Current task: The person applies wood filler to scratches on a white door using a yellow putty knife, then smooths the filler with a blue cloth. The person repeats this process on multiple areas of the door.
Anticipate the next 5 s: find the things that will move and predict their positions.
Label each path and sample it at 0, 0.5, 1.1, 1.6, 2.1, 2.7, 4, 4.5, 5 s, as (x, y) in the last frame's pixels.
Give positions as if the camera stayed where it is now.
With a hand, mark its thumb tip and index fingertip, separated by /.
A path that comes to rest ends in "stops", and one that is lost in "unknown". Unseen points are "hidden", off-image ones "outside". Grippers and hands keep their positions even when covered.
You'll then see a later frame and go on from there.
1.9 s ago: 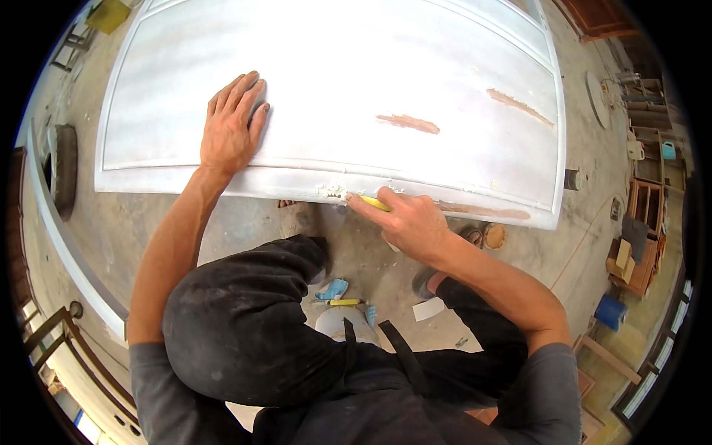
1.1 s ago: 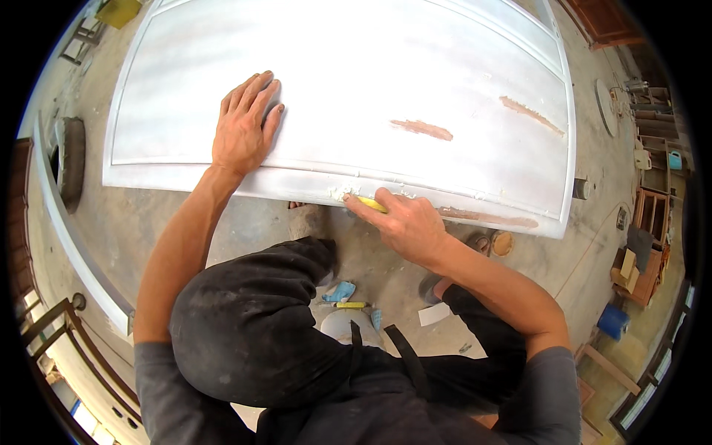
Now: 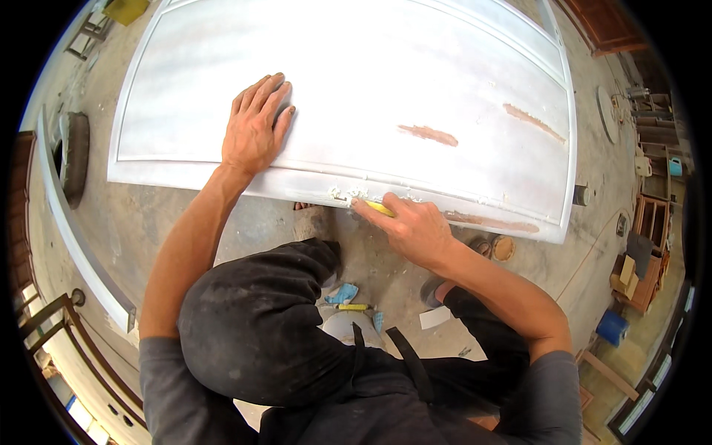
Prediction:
yellow utility knife: (378, 208) (368, 208) (375, 210) (360, 207) (349, 206) (337, 204) (365, 208) (340, 200) (331, 200)
right hand: (387, 223)/(354, 202) (387, 226)/(357, 203) (387, 226)/(355, 204) (371, 221)/(334, 202) (365, 221)/(331, 199) (351, 217)/(314, 197) (372, 222)/(335, 201) (356, 214)/(318, 195) (348, 214)/(312, 197)

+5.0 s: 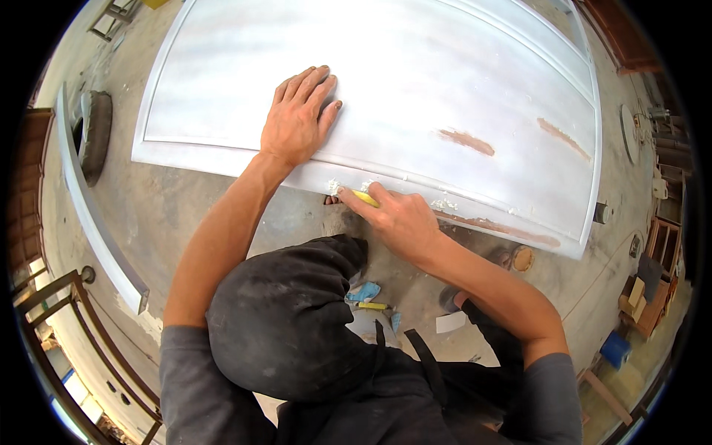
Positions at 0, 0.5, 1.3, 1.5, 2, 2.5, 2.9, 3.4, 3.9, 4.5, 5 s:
yellow utility knife: (365, 198) (374, 202) (396, 208) (365, 191) (385, 205) (351, 189) (368, 203) (398, 211) (426, 221) (408, 278) (408, 278)
right hand: (381, 214)/(347, 194) (382, 215)/(348, 194) (401, 221)/(371, 199) (381, 211)/(353, 189) (388, 216)/(356, 194) (369, 207)/(336, 186) (388, 219)/(353, 196) (401, 227)/(376, 202) (434, 236)/(410, 210) (417, 270)/(438, 243) (311, 218)/(338, 178)

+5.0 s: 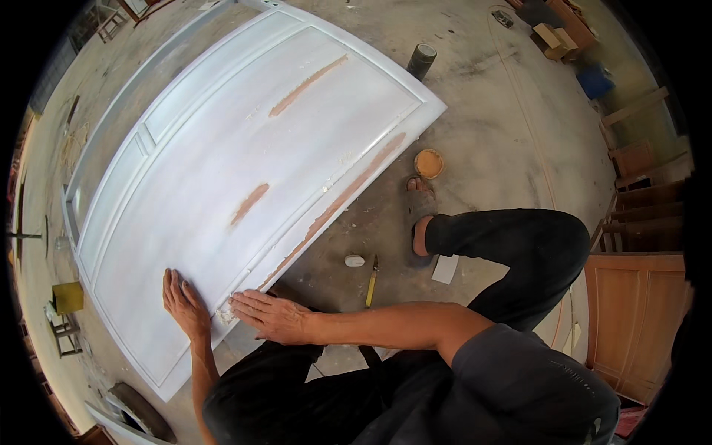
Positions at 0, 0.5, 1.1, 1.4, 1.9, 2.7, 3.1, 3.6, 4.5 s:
blue and white sandpaper piece: (361, 329) (361, 329) (361, 329) (358, 329) (354, 262) (348, 193) (359, 177) (346, 203) (397, 282)
right hand: (256, 338)/(236, 307) (365, 183)/(373, 151) (419, 289)/(420, 288) (362, 327)/(368, 313) (367, 255)/(363, 236) (366, 203)/(359, 193) (375, 191)/(362, 170) (363, 190)/(365, 194) (399, 328)/(418, 323)

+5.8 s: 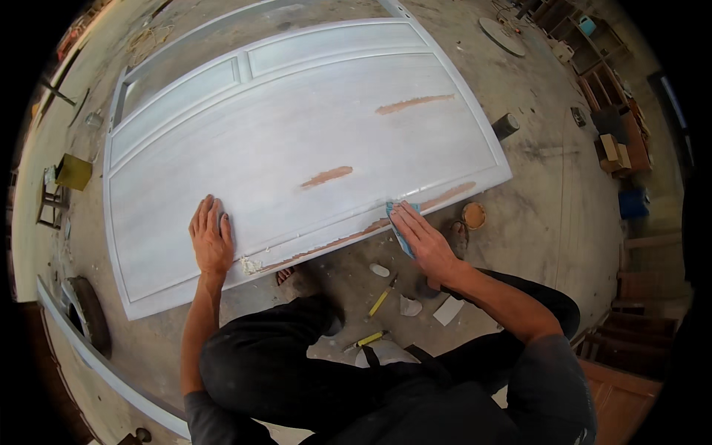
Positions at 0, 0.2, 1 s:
blue sanding cloth: (400, 226) (421, 226) (361, 243)
right hand: (413, 249)/(395, 214) (427, 244)/(411, 217) (376, 254)/(357, 234)

